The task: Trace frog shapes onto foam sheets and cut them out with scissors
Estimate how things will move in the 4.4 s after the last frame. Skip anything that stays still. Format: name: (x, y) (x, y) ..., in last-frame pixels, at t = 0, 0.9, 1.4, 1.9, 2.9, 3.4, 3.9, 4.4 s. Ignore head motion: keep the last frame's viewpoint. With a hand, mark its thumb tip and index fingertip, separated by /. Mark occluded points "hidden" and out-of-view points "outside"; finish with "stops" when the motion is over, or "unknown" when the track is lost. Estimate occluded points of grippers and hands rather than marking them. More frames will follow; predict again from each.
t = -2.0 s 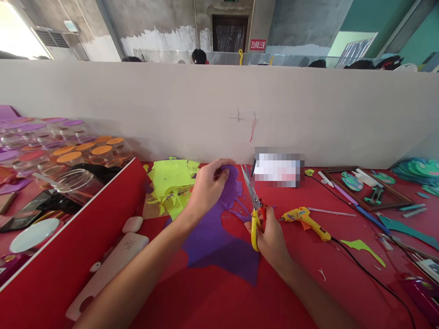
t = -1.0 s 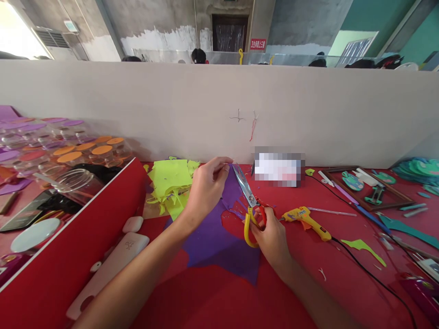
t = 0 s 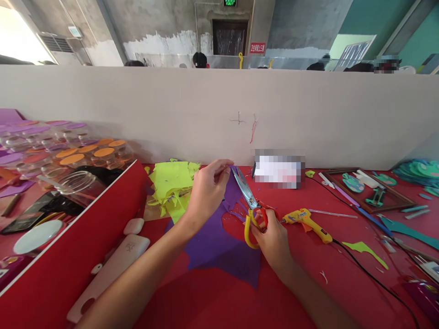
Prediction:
scissors with yellow and red handles: (252, 207) (253, 208) (255, 208) (259, 208) (243, 231) (251, 212) stops
purple foam cutout: (233, 186) (234, 187) (233, 184) (231, 188) (269, 220) (235, 256) stops
left hand: (229, 170)/(235, 167) (230, 170)/(236, 168) (228, 169)/(235, 166) (226, 171)/(240, 168) (253, 196)/(256, 200) (230, 235)/(233, 237) (227, 231)/(226, 233) (197, 207)/(195, 205)
right hand: (250, 220)/(257, 215) (250, 219)/(260, 220) (252, 219)/(258, 220) (252, 217)/(261, 224) (240, 228)/(241, 227) (256, 225)/(262, 225) stops

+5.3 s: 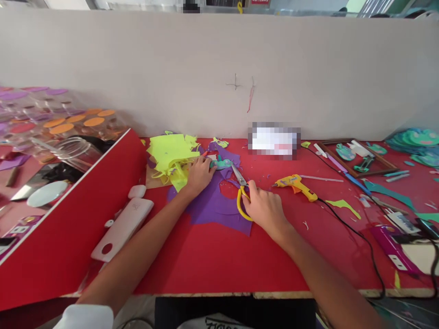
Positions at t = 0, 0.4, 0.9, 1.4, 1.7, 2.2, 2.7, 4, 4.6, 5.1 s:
teal frog template: (223, 164) (220, 162) (220, 162) (219, 161) (215, 149) (233, 183) (237, 181) (216, 194) (219, 194) (224, 194)
lime green foam sheet: (172, 149) (172, 149) (172, 149) (172, 149) (172, 149) (172, 149) (174, 151) (220, 212) (225, 212) (225, 212)
left hand: (215, 166)/(212, 163) (212, 167)/(210, 163) (212, 167)/(211, 164) (211, 166)/(210, 164) (207, 159)/(206, 160) (217, 177)/(221, 177) (160, 156)/(156, 155) (210, 196)/(215, 188) (219, 206)/(222, 189) (221, 217)/(225, 199)
right hand: (247, 196)/(251, 190) (252, 196)/(257, 193) (293, 189)/(298, 183) (297, 184)/(305, 184) (282, 173)/(287, 177) (241, 183)/(242, 186) (247, 182)/(247, 186) (225, 196)/(223, 190) (247, 184)/(245, 188) (250, 183)/(249, 187)

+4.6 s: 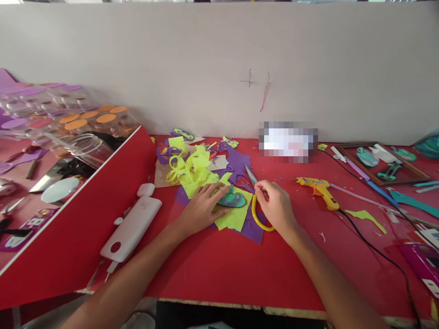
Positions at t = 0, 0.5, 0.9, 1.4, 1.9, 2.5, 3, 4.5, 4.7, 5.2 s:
orange pen: (211, 146) (211, 146) (211, 146) (211, 146) (208, 146) (268, 156) (271, 177) (246, 181) stops
left hand: (228, 209)/(231, 190) (230, 220)/(234, 201) (229, 221)/(235, 202) (228, 210)/(232, 203) (226, 210)/(234, 205) (226, 209)/(233, 204) (224, 208)/(234, 200) (236, 218)/(241, 207) stops
right hand: (259, 188)/(256, 191) (262, 186)/(260, 190) (255, 190)/(253, 195) (235, 179)/(226, 177) (213, 159)/(209, 160) (255, 159)/(252, 165) (258, 175)/(255, 177) (240, 187)/(240, 188) stops

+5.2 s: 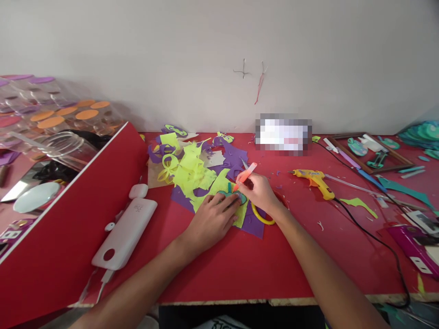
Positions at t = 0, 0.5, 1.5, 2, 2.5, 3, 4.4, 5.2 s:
orange pen: (245, 175) (247, 174) (252, 175) (253, 175) (255, 179) (256, 179) (255, 182) (257, 188)
left hand: (235, 214)/(241, 203) (235, 214)/(240, 202) (235, 213)/(241, 201) (237, 214)/(240, 202) (238, 213)/(241, 202) (238, 213)/(241, 202) (223, 199)/(243, 203) (231, 198)/(241, 201)
right hand: (239, 183)/(238, 184) (242, 182)/(241, 183) (245, 184)/(245, 185) (247, 186)/(247, 187) (249, 187)/(249, 189) (249, 189)/(250, 191) (250, 191)/(250, 193) (251, 196)/(251, 199)

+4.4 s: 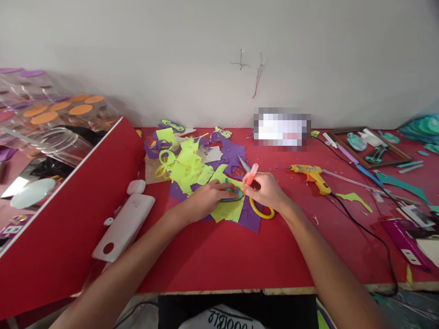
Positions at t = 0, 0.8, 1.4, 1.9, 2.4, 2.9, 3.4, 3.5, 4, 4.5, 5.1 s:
teal frog template: (233, 193) (232, 195) (231, 194) (226, 196) (224, 196) (226, 196) (231, 195) (232, 194) (227, 192) stops
orange pen: (250, 177) (254, 184) (252, 185) (245, 189) (242, 193) (247, 189) (252, 185) (253, 184) (254, 159) (237, 170) (235, 170)
left hand: (220, 195)/(240, 198) (227, 193)/(238, 196) (226, 194)/(239, 197) (226, 194)/(237, 199) (228, 196)/(234, 197) (227, 196)/(235, 196) (226, 196)/(235, 195) (226, 196)/(235, 195) (240, 212)/(233, 197) (243, 215)/(235, 203) (244, 217)/(234, 202)
right hand: (246, 186)/(247, 188) (247, 191)/(247, 195) (244, 193)/(244, 196) (239, 196)/(239, 200) (232, 199)/(230, 202) (239, 197)/(238, 202) (246, 193)/(246, 196) (247, 192)/(247, 195) (237, 161)/(236, 164) (226, 173)/(230, 178) (225, 175)/(228, 180)

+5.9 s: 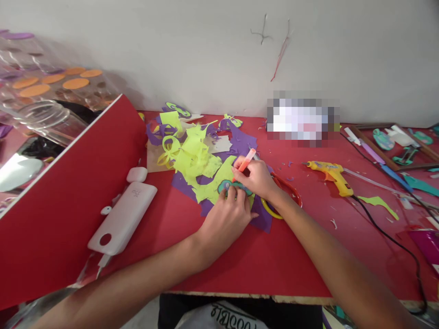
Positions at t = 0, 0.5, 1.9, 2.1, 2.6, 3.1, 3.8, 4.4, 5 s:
orange pen: (246, 162) (244, 163) (244, 163) (242, 163) (241, 164) (239, 166) (239, 166) (240, 165) (237, 169)
right hand: (233, 169)/(236, 175) (231, 170)/(235, 174) (229, 167)/(234, 172) (227, 168)/(233, 173) (225, 169)/(231, 174) (224, 170)/(230, 175) (224, 170)/(230, 175) (226, 171)/(230, 175) (223, 175)/(226, 178)

